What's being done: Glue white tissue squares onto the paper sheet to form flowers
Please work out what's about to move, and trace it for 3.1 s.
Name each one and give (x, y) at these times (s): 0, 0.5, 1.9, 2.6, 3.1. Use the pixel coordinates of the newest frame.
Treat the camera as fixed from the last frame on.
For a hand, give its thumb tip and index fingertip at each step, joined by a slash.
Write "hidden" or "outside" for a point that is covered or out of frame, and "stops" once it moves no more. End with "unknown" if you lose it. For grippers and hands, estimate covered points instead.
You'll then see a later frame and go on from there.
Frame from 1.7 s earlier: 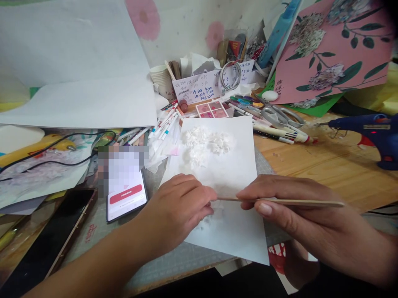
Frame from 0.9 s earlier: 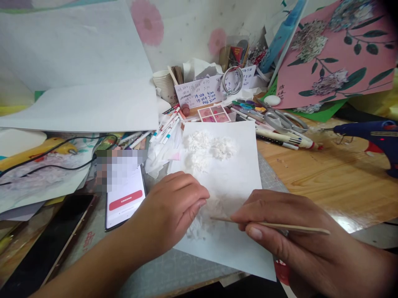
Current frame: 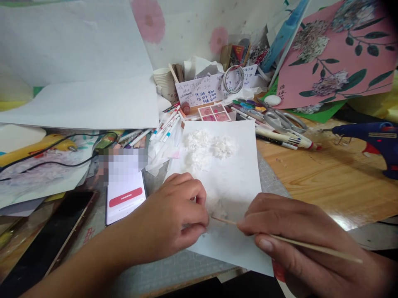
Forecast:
wooden craft stick: (286, 240) (269, 247) (303, 236) (254, 217) (246, 196)
left hand: (200, 222)/(201, 234) (166, 174)/(170, 171) (206, 221)/(207, 235) (192, 192)/(202, 190) (186, 186)/(196, 189)
right hand: (259, 240)/(239, 237) (257, 264)/(237, 249) (271, 238)/(256, 230) (236, 217)/(226, 231) (230, 194)/(228, 210)

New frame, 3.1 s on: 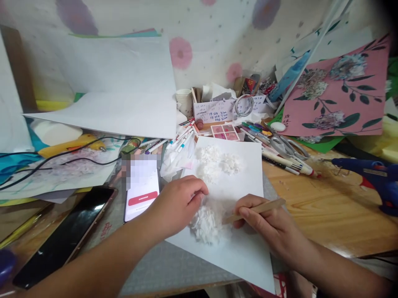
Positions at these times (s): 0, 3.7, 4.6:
wooden craft stick: (254, 211) (259, 200) (280, 219)
left hand: (199, 195)/(208, 199) (190, 189)/(199, 190) (194, 192)/(196, 197)
right hand: (240, 207)/(236, 222) (253, 190)/(253, 204) (260, 216)/(251, 219)

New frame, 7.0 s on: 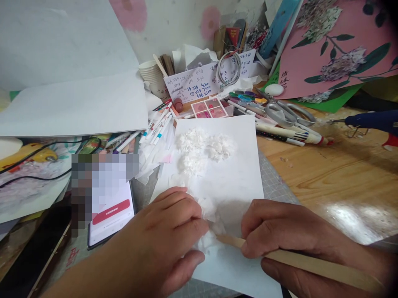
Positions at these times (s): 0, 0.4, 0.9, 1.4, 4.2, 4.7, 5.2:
wooden craft stick: (298, 261) (293, 244) (294, 216) (291, 210) hidden (337, 219) (276, 217)
left hand: (198, 251)/(209, 240) (174, 204)/(185, 207) (170, 191)/(164, 191) (163, 181)/(165, 191) (172, 194)/(174, 201) (193, 213)/(202, 222) (198, 219)/(205, 230)
right hand: (262, 259)/(246, 261) (262, 249)/(250, 249) (267, 225)/(262, 229) (270, 221)/(263, 224) unknown

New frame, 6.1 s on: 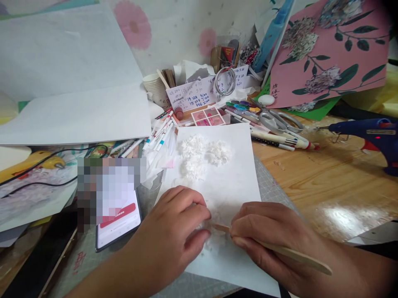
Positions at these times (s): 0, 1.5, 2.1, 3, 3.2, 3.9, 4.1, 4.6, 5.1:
wooden craft stick: (271, 246) (262, 211) (265, 215) (269, 215) (273, 209) (266, 215) (266, 216) (278, 206) (256, 211)
left hand: (202, 228)/(210, 225) (183, 229)/(208, 237) (178, 197)/(180, 189) (169, 184)/(173, 191) (190, 198)/(195, 201) (202, 214)/(208, 219) (206, 218)/(211, 224) (206, 225)/(216, 234) (207, 226)/(209, 232)
right hand: (239, 240)/(235, 253) (238, 210)/(243, 231) (245, 216)/(246, 235) (245, 213)/(247, 231) (249, 209)/(248, 222) (242, 213)/(246, 232) (241, 214)/(246, 232) (252, 202)/(254, 219) (231, 210)/(234, 225)

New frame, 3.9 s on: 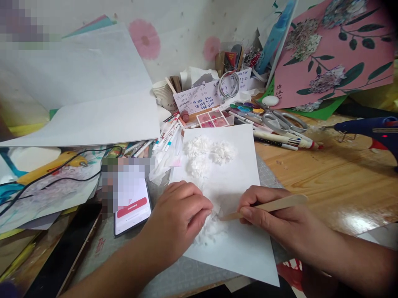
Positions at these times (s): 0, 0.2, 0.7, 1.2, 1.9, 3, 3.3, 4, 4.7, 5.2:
wooden craft stick: (264, 208) (265, 209) (275, 200) (255, 205) (246, 191) (255, 185) (260, 186) (292, 178) (291, 187) (289, 190)
left hand: (206, 208)/(212, 213) (210, 211)/(214, 217) (210, 217)/(219, 227) (211, 219)/(212, 224) (196, 200)/(205, 203) (184, 184)/(188, 193) (155, 174)/(165, 166) (168, 181)/(176, 174) (167, 185)/(170, 193) (187, 190)/(188, 194)
right hand: (242, 206)/(246, 224) (241, 207)/(246, 224) (251, 196)/(253, 212) (232, 204)/(236, 218) (224, 192)/(230, 201) (230, 184)/(235, 193) (233, 184)/(235, 194) (258, 174)/(252, 180) (259, 175)/(262, 174) (253, 176)/(259, 173)

